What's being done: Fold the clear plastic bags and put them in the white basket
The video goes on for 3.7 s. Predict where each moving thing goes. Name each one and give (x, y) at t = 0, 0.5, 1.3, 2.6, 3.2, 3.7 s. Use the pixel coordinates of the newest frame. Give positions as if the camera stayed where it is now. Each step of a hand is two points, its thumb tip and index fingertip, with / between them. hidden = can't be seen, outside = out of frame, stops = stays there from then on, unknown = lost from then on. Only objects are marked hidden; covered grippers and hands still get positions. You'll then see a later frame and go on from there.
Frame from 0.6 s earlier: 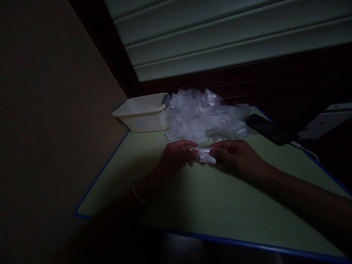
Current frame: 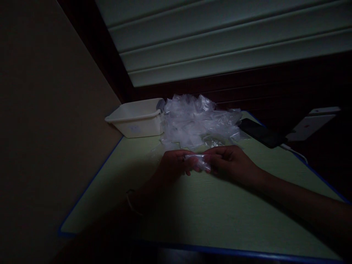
folded clear plastic bag: (197, 163) (203, 162) (202, 158) (204, 159) (201, 158) (190, 142)
left hand: (198, 159)/(197, 158) (200, 158)/(200, 156) (199, 153)/(199, 154) (200, 157)/(201, 160) (200, 158)/(201, 156) (185, 142)/(184, 143)
right hand: (204, 157)/(200, 162) (206, 157)/(201, 162) (207, 150)/(204, 158) (211, 156)/(200, 155) (206, 154)/(201, 156) (206, 150)/(203, 157)

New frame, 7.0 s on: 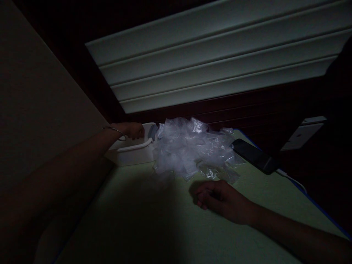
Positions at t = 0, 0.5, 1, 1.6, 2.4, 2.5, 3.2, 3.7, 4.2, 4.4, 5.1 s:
thin clear plastic bag: (215, 171) (215, 171) (217, 166) (203, 171) (196, 201) (198, 194) (213, 229) (190, 165) (199, 181) (209, 201) (209, 224)
left hand: (142, 138)/(141, 139) (186, 150)/(182, 150) (205, 160)/(204, 162) (198, 171)/(196, 180) (192, 176)/(191, 170) (190, 177)/(191, 173) (205, 205)/(199, 220) (176, 166)/(179, 167) (198, 177)/(199, 184) (199, 180)/(199, 188) (196, 186)/(197, 187)
right hand: (199, 195)/(198, 203) (199, 197)/(195, 203) (200, 199)/(197, 206) (208, 170)/(203, 164) (213, 180)/(213, 185) (215, 173)/(215, 179) (206, 178)/(203, 179) (217, 152)/(203, 167) (218, 158)/(203, 159) (208, 173)/(208, 156) (213, 192)/(203, 177)

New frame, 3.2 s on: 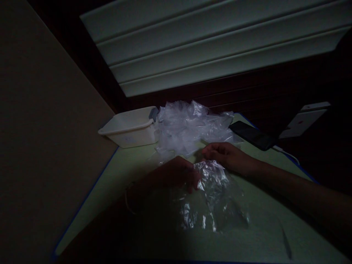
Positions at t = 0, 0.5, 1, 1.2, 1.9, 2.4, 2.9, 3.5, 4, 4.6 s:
thin clear plastic bag: (210, 192) (190, 143) (198, 155) (207, 173) (206, 191) (212, 207) (212, 206) (201, 201) stops
left hand: (203, 176)/(198, 188) (177, 146)/(180, 147) (197, 153)/(198, 161) (198, 157)/(199, 164) (195, 162)/(197, 164) (185, 149)/(183, 144) (188, 173)/(196, 165) (185, 165)/(195, 160) (195, 157)/(196, 158) (196, 166)/(196, 161)
right hand: (205, 153)/(202, 156) (216, 130)/(202, 146) (217, 134)/(203, 138) (207, 150)/(207, 137) (211, 166)/(202, 155) (211, 159)/(206, 150) (209, 159)/(205, 147) (210, 160)/(205, 147) (210, 159)/(206, 145) (208, 164)/(206, 158)

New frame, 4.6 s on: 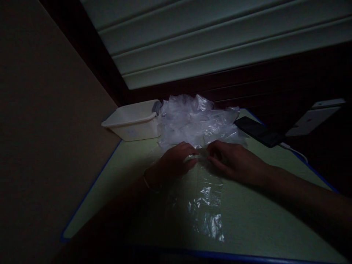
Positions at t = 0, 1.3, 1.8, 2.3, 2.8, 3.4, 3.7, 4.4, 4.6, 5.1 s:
left hand: (198, 161)/(199, 156) (188, 157)/(199, 153) (188, 170)/(187, 161) (174, 161)/(182, 154) (183, 162)/(189, 155) (215, 222)/(213, 171) (218, 220)/(211, 169) (167, 209)/(182, 198) (165, 209)/(178, 203) (187, 236)/(192, 231)
right hand: (211, 159)/(209, 153) (214, 149)/(205, 150) (213, 163)/(210, 167) (213, 170)/(210, 170) (215, 174)/(203, 167) (216, 166)/(205, 154) (217, 161)/(206, 150) (216, 181)/(207, 176) (217, 178)/(207, 175) (216, 178)/(204, 173)

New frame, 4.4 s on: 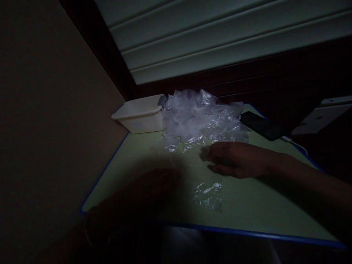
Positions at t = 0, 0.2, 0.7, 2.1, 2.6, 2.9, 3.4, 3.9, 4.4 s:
thin clear plastic bag: (198, 177) (199, 178) (208, 182) (212, 184) stops
left hand: (171, 192)/(184, 183) (169, 192)/(181, 188) (188, 215)/(193, 212) (207, 177)/(208, 168) (206, 177)/(209, 167) (206, 177)/(210, 167) (206, 177)/(209, 166) (204, 172)/(206, 162) (208, 178)/(211, 161)
right hand: (216, 169)/(208, 165) (217, 167)/(208, 164) (216, 166)/(206, 162) (239, 145)/(260, 153) (236, 147)/(240, 151) (238, 150)/(244, 153) (222, 143)/(224, 154) (222, 142)/(227, 153) (221, 140)/(222, 144)

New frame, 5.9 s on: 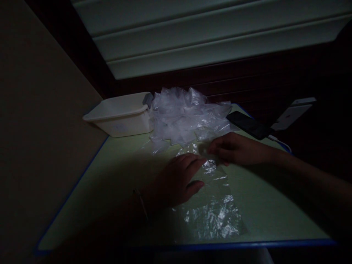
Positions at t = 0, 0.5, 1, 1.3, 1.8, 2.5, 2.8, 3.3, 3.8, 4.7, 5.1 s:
left hand: (203, 185)/(208, 162) (204, 185)/(207, 165) (207, 192)/(211, 168) (208, 194)/(211, 168) (211, 203)/(214, 172) (201, 179)/(198, 172) (183, 159)/(184, 159) (182, 169)/(197, 158) (184, 170)/(194, 163) (183, 169)/(194, 156) (183, 163)/(189, 150)
right hand: (213, 155)/(211, 160) (212, 156)/(210, 162) (214, 155)/(221, 164) (215, 153)/(220, 162) (202, 137)/(198, 136) (194, 138)/(198, 140) (201, 154)/(200, 156) (211, 164)/(200, 159) (208, 166)/(197, 164) (209, 163)/(195, 155) (210, 161)/(196, 155)

